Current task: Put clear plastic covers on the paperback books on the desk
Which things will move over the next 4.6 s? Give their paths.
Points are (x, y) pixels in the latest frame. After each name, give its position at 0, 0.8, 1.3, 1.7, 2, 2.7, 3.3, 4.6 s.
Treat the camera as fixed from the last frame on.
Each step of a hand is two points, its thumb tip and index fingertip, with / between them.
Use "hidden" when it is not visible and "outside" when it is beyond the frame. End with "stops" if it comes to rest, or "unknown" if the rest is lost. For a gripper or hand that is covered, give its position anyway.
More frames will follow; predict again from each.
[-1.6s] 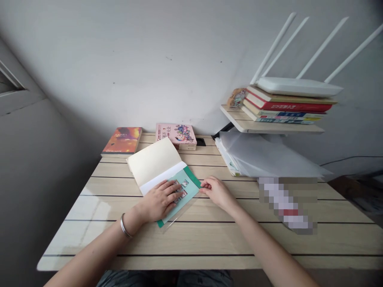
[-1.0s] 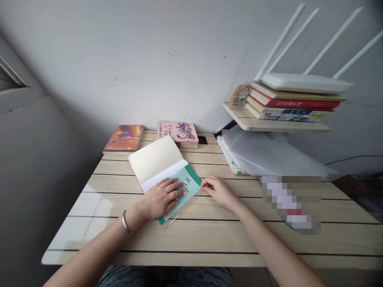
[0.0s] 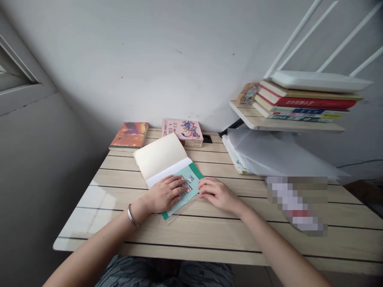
left hand: (181, 199)/(189, 190) (167, 224)/(170, 218) (165, 218)/(167, 221) (165, 214)/(167, 220) (164, 214)/(167, 220) (164, 212)/(165, 220) (163, 212)/(164, 219) (173, 213)/(186, 202)
right hand: (200, 194)/(200, 198) (205, 188)/(205, 191) (203, 183)/(204, 186) (202, 182)/(203, 185) stops

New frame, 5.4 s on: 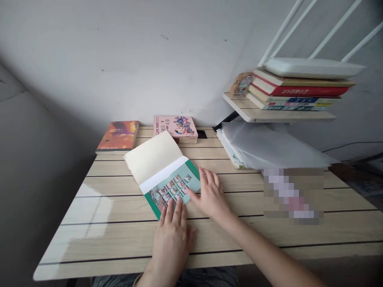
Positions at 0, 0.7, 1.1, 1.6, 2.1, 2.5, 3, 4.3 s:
left hand: (187, 224)/(185, 205) (186, 225)/(185, 206) (186, 227)/(183, 207) (161, 239)/(170, 221) (170, 240)/(170, 231) (180, 239)/(177, 212) (179, 243)/(177, 214) (173, 243)/(174, 216)
right hand: (190, 187)/(197, 169) (200, 177)/(208, 164) (203, 174)/(206, 164) (203, 174)/(207, 165) (202, 174)/(205, 163) (192, 183)/(194, 168) (201, 176)/(202, 164) (205, 173)/(205, 160)

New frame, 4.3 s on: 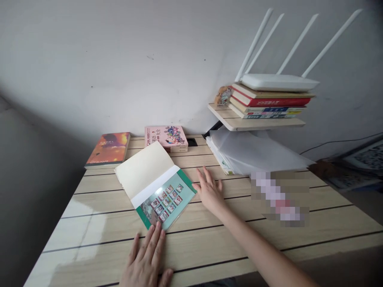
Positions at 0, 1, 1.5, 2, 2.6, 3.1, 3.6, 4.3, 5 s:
green paperback in clear cover: (156, 187) (156, 187) (156, 189) (156, 187) (169, 198) (171, 203) (173, 204) (165, 191) (164, 190)
left hand: (167, 261)/(167, 231) (168, 264)/(168, 232) (142, 238)/(141, 219) (123, 171)/(121, 169) (159, 216)/(168, 213) (154, 190)/(153, 188) (162, 182)/(158, 188) (150, 184)/(146, 176) (179, 194)/(178, 177)
right hand: (197, 182)/(197, 169) (180, 203)/(184, 182) (204, 179)/(202, 173) (202, 213)/(197, 204) (190, 231)/(182, 211) (208, 210)/(203, 200) (197, 191)/(197, 186) (174, 184)/(174, 185) (173, 182)/(172, 181)

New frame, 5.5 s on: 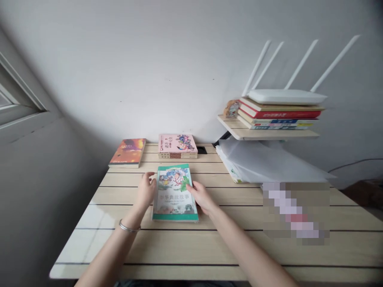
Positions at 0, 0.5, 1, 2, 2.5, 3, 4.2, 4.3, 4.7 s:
green paperback in clear cover: (175, 191) (177, 191) (178, 188) (128, 151) stops
left hand: (157, 180)/(157, 175) (162, 179)/(164, 182) (164, 182)/(168, 186) (120, 154)/(120, 155) (118, 158)/(116, 155) (120, 156)/(117, 154) (131, 168)/(138, 155) (146, 176)/(152, 164) (169, 194)/(169, 181)
right hand: (184, 184)/(185, 186) (188, 184)/(188, 184) (189, 185)/(190, 182) (185, 185)/(184, 185) (184, 187)/(183, 188) (183, 187)/(182, 189) (183, 187)/(182, 189) (182, 187)/(182, 190) (190, 165)/(185, 164)

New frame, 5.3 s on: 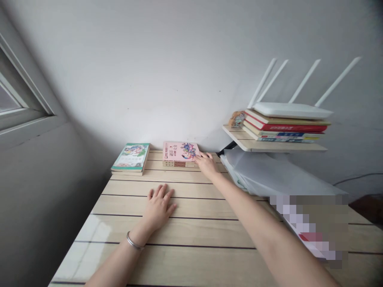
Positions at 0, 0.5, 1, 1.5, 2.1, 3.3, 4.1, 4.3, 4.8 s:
clear plastic book cover: hidden hidden hidden (279, 173) (285, 173) (215, 187) (172, 218) stops
left hand: (174, 204)/(173, 191) (174, 204)/(173, 191) (173, 202)/(173, 190) (173, 202)/(173, 190) (246, 184)/(251, 169) (186, 188)/(187, 184) (162, 269)/(162, 267) (178, 257)/(185, 249) (189, 242)/(187, 212)
right hand: (197, 161)/(193, 159) (199, 161)/(193, 157) (242, 177)/(243, 169) (247, 178)/(247, 182) (257, 180)/(247, 180) (262, 182)/(254, 178) (199, 221)/(192, 206) (199, 218)/(193, 204) (203, 215)/(194, 202)

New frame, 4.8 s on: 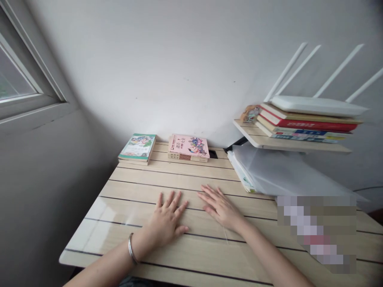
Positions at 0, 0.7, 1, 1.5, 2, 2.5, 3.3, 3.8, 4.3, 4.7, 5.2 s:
pink paperback book: (189, 145) (189, 145) (189, 145) (187, 143) (224, 142) (185, 185) (192, 151) stops
clear plastic book cover: (174, 208) (176, 202) (174, 202) (175, 202) (175, 203) (181, 205) (178, 204) (174, 201) stops
left hand: (189, 230)/(189, 202) (188, 208)/(188, 190) (189, 209)/(188, 190) unknown
right hand: (204, 207)/(196, 194) (211, 186)/(206, 184) (207, 160)/(203, 150) (207, 152)/(205, 151) (237, 145)/(236, 142) (170, 197)/(167, 196) (180, 160)/(178, 159) (223, 204)/(218, 207) (225, 233)/(221, 238) (229, 233)/(226, 240) (222, 224)/(218, 223)

